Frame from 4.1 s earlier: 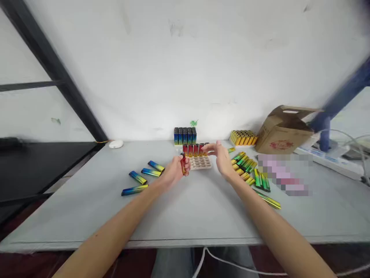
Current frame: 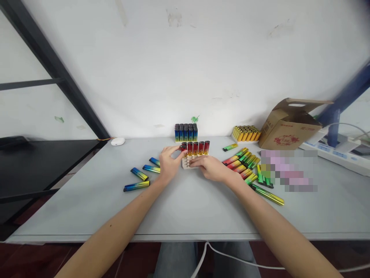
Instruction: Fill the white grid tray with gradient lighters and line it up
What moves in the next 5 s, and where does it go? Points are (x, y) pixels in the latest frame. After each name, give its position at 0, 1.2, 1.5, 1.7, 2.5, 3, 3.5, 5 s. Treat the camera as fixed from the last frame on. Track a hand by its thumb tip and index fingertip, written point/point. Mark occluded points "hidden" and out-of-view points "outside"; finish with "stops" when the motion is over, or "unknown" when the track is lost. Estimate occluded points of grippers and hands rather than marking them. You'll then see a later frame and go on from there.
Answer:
red-gold gradient lighter: (231, 160) hidden hidden (228, 157) (220, 152) (195, 158) (183, 151) (179, 157)
left hand: (185, 151)/(183, 147) (180, 157)/(179, 157) (197, 170)/(200, 165) (199, 174)/(202, 164) (196, 169)/(198, 161) (197, 165)/(198, 166) (187, 153)/(188, 149) (179, 151)/(181, 160)
right hand: (203, 168)/(188, 168) (203, 160)/(194, 158) (226, 159)/(220, 156) (230, 162)/(224, 158) (219, 155)/(216, 154) (194, 160)/(198, 156) (200, 158)/(200, 161) (199, 160)/(197, 162)

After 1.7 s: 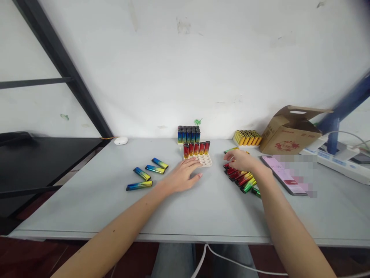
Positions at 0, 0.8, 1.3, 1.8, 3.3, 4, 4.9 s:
red-gold gradient lighter: (230, 160) (222, 155) (198, 159) (186, 153) (183, 158) (183, 158) (195, 160)
left hand: (201, 175)/(204, 166) (198, 171)/(200, 162) (199, 167)/(200, 167) (190, 154)/(191, 150) (182, 152)/(184, 161) (182, 151)/(185, 161) (201, 162)/(200, 161)
right hand: (231, 165)/(225, 161) (221, 158)/(217, 156) (197, 162)/(201, 158) (203, 160)/(202, 163) (201, 162)/(199, 164) (201, 162)/(199, 165) (202, 154)/(200, 154)

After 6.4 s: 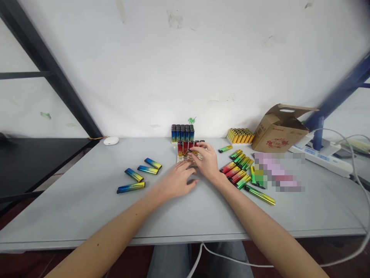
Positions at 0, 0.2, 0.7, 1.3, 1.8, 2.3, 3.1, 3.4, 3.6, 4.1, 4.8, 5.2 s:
red-gold gradient lighter: (228, 167) (228, 167) (228, 167) (221, 162) (216, 150) (214, 147) (207, 150) (196, 157) (192, 160) (184, 156) (214, 146) (216, 148)
left hand: (197, 180)/(197, 176) (198, 182)/(198, 177) (198, 182)/(197, 170) (193, 173)/(194, 166) (193, 174)/(194, 167) (193, 175)/(195, 167) (193, 170)/(196, 163) (197, 166)/(197, 158) (197, 163)/(196, 168) (189, 154)/(191, 154) (195, 164)/(196, 166) (195, 166)/(197, 170)
right hand: (191, 153)/(190, 150) (193, 151)/(189, 147) (213, 149)/(209, 146) (215, 161)/(219, 160) (211, 150)/(213, 152) (208, 147)/(206, 147) (210, 140)/(201, 148) (196, 153)/(195, 151) (191, 158)/(190, 155) (198, 149)/(192, 152) (217, 139)/(211, 138) (219, 138)/(215, 148)

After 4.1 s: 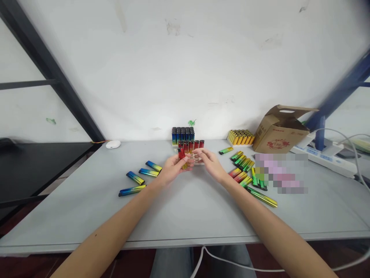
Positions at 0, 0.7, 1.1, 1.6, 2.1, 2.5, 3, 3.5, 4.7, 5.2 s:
red-gold gradient lighter: (183, 158) (213, 148) (215, 150) (212, 153) (207, 155) (208, 152) (200, 150) (196, 151) stops
red-gold gradient lighter: (235, 173) (235, 173) (235, 173) (235, 173) (235, 173) (235, 173) (235, 173) (235, 173) (235, 173) (225, 174)
left hand: (189, 156)/(192, 156) (196, 166)/(197, 168) (195, 168)/(198, 172) (195, 168)/(197, 171) (194, 166)/(196, 171) (194, 172)/(195, 160) (196, 180)/(196, 171) (198, 180)/(199, 162) (198, 178)/(200, 165) unknown
right hand: (198, 151)/(193, 154) (217, 141)/(211, 140) (219, 139)/(215, 150) (212, 145)/(212, 152) (207, 147)/(207, 155) (206, 143)/(203, 148) (199, 152)/(196, 147) (200, 153)/(196, 148) (219, 146)/(215, 145) (220, 194)/(225, 176)

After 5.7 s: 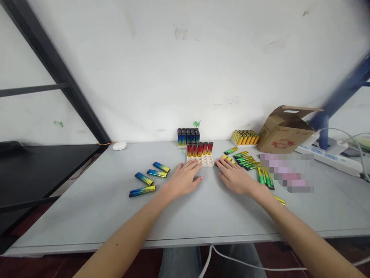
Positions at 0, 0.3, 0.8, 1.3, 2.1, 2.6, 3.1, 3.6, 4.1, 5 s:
red-gold gradient lighter: (221, 160) (219, 162) (220, 159) (221, 153) (221, 154) (223, 153) (221, 154) (218, 153) (214, 150) (207, 153)
left hand: (202, 177)/(203, 165) (202, 178)/(203, 165) (201, 177)/(203, 166) (200, 176)/(202, 165) (200, 177)/(202, 165) (200, 177)/(203, 166) (200, 177)/(203, 165) (200, 177)/(203, 166) (204, 181)/(205, 170) (205, 182)/(206, 173)
right hand: (219, 173)/(215, 162) (225, 160)/(213, 159) (222, 161)/(216, 161) (219, 154)/(217, 154) (219, 143)/(220, 156) (220, 144)/(223, 154) (219, 145)/(221, 155) (220, 143)/(213, 149) (213, 149)/(209, 147) (209, 154)/(206, 148)

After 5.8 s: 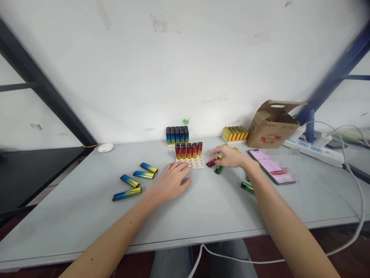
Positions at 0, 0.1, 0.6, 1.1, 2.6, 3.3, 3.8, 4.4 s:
red-gold gradient lighter: (214, 161) (214, 161) (214, 151) (191, 161) (178, 166) (180, 168) (180, 167) (184, 163)
left hand: (190, 178)/(193, 170) (190, 179)/(193, 170) (188, 172)/(191, 167) (194, 168)/(198, 162) (176, 155)/(179, 163) (180, 160)/(180, 166) (179, 156)/(183, 166) (190, 162)/(193, 163)
right hand: (217, 162)/(211, 158) (214, 166)/(211, 164) (210, 155)/(210, 153) (192, 166)/(190, 159) (216, 132)/(206, 142) (215, 132)/(205, 143) (214, 133)/(205, 144) (196, 152)/(194, 153)

